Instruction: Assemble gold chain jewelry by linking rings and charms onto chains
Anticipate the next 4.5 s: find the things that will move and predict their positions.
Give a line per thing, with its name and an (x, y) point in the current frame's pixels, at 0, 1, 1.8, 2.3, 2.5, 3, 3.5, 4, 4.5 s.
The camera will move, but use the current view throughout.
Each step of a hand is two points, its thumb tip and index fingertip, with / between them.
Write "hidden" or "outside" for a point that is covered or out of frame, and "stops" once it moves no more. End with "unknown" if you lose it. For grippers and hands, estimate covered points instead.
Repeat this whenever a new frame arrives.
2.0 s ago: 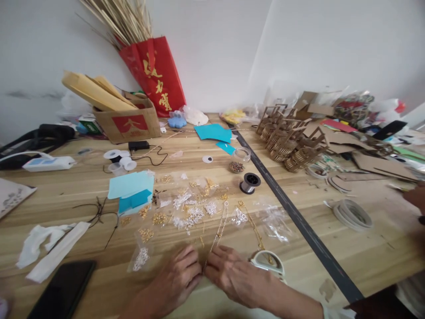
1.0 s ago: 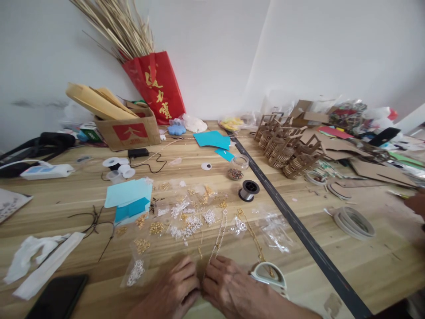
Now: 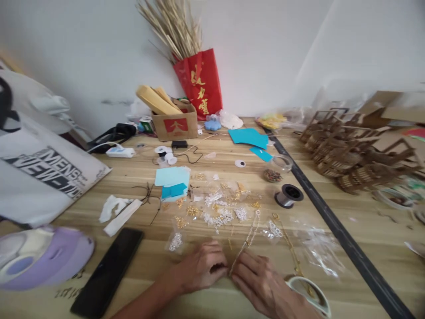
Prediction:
small clear bag of white beads: (175, 241) (175, 241) (176, 237) (176, 244) (176, 247) (196, 239) (213, 237) (209, 236) (207, 236)
left hand: (226, 267)/(222, 275) (228, 274)/(223, 279) (178, 240)/(170, 242) (178, 251)/(175, 241) (179, 251)/(176, 240) (201, 234)/(193, 232) (216, 232)/(208, 237) (211, 230)/(204, 232) (212, 233)/(204, 233)
right hand: (234, 275)/(235, 285) (244, 259)/(235, 258) (246, 262)/(236, 260) (245, 264)/(235, 261) (244, 263)/(234, 261) (239, 263)/(233, 271) (216, 249)/(220, 247) (210, 245)/(213, 242) (208, 241)/(214, 244)

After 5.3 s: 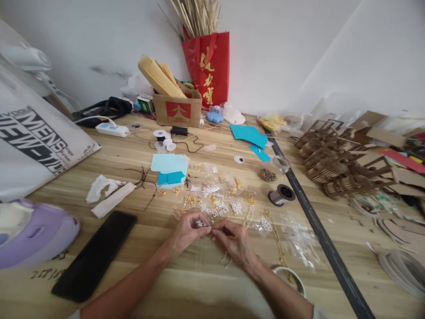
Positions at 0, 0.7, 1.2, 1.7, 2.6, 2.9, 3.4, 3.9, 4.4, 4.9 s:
small clear bag of white beads: (201, 224) (196, 221) (193, 223) (191, 225) stops
gold chain with white beads: (246, 222) (246, 222) (246, 222) (246, 222) (246, 222) (245, 231) (247, 230) (243, 234) (236, 246) (237, 241)
left hand: (212, 230)/(208, 229) (208, 228)/(206, 226) (198, 222)/(195, 222) (195, 221)/(193, 219) (198, 216)/(199, 217) (224, 254)/(227, 256) (235, 251)/(229, 254) (226, 259)/(224, 262) (218, 265)/(222, 272) (219, 263)/(221, 273)
right hand: (212, 231)/(211, 236) (218, 223)/(219, 227) (216, 233)/(218, 233) (225, 242)/(228, 244) (236, 260)/(235, 265) (232, 258)/(234, 262) (234, 254)/(236, 258) (241, 246)/(240, 250) (247, 238)/(248, 244) (245, 242)/(246, 250)

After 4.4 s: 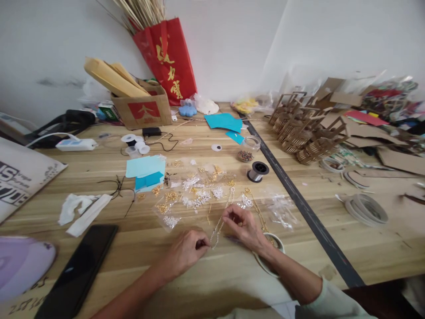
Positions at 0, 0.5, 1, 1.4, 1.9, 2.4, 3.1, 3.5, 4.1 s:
gold chain with white beads: (218, 228) (219, 223) (225, 212) (223, 214) (221, 218) stops
right hand: (224, 217)/(226, 223) (223, 222)/(225, 229) (220, 229)/(220, 235) (222, 232)/(221, 236) (270, 226)/(270, 232) (274, 229)/(273, 235) (263, 245)/(259, 247) (253, 208)/(249, 204) (248, 207)/(249, 200)

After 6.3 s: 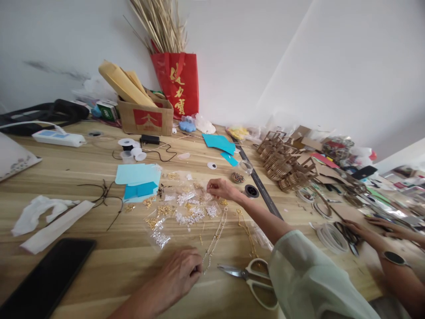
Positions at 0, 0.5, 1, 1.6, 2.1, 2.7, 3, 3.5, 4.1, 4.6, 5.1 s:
gold chain with white beads: (215, 237) (215, 238) (214, 241) (213, 244) (211, 245) (211, 246) (214, 241) (215, 240) (215, 241) (213, 246) (213, 246)
left hand: (194, 272)/(197, 279) (193, 273)/(196, 280) (195, 273)/(196, 280) (196, 270)/(197, 281) (198, 271)/(197, 280) (196, 272)/(197, 282) (193, 274)/(196, 280) (196, 272)/(197, 282) (196, 260)/(194, 271) (196, 247)/(195, 255) (193, 242)/(192, 250)
right hand: (209, 191)/(208, 193) (223, 200)/(222, 202) (228, 214)/(226, 217) (223, 223)/(220, 225) (216, 227)/(215, 228) (217, 236)/(219, 241) (219, 263)/(220, 258) outside/(263, 307) (254, 308)/(256, 298) (220, 266)/(223, 272) (207, 261)/(197, 264)

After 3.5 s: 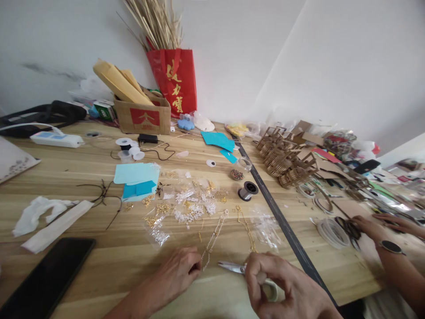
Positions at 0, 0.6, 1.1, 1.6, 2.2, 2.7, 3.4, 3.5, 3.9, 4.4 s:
left hand: (195, 269)/(196, 279) (195, 257)/(193, 268) (194, 245)/(194, 252) (192, 240)/(191, 247) (199, 247)/(196, 252) (195, 234)/(201, 245) (200, 246)/(198, 244) (200, 245)/(198, 246) (197, 235)/(195, 245) (204, 255)/(200, 262)
right hand: (259, 317)/(260, 302) (250, 303)/(253, 294) (219, 262)/(221, 269) (206, 258)/(196, 261) (208, 243)/(206, 247) (229, 242)/(230, 248) (226, 252)/(227, 259) (225, 254)/(226, 260) (232, 250)/(230, 251) (259, 255)/(259, 259)

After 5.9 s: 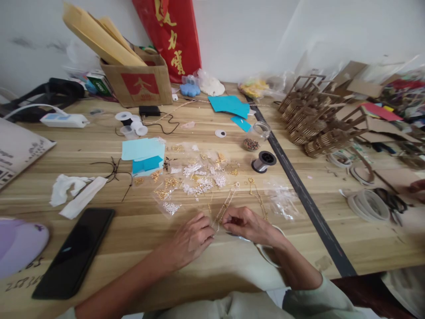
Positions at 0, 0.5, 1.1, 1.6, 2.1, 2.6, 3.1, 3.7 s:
left hand: (215, 236)/(212, 242) (214, 235)/(211, 241) (217, 234)/(212, 241) (215, 226)/(214, 233) (213, 223)/(215, 224) (217, 225)/(218, 228) stops
right hand: (225, 227)/(226, 230) (225, 227)/(225, 231) (224, 226)/(222, 230) (218, 230)/(218, 234) (220, 225)/(219, 228) stops

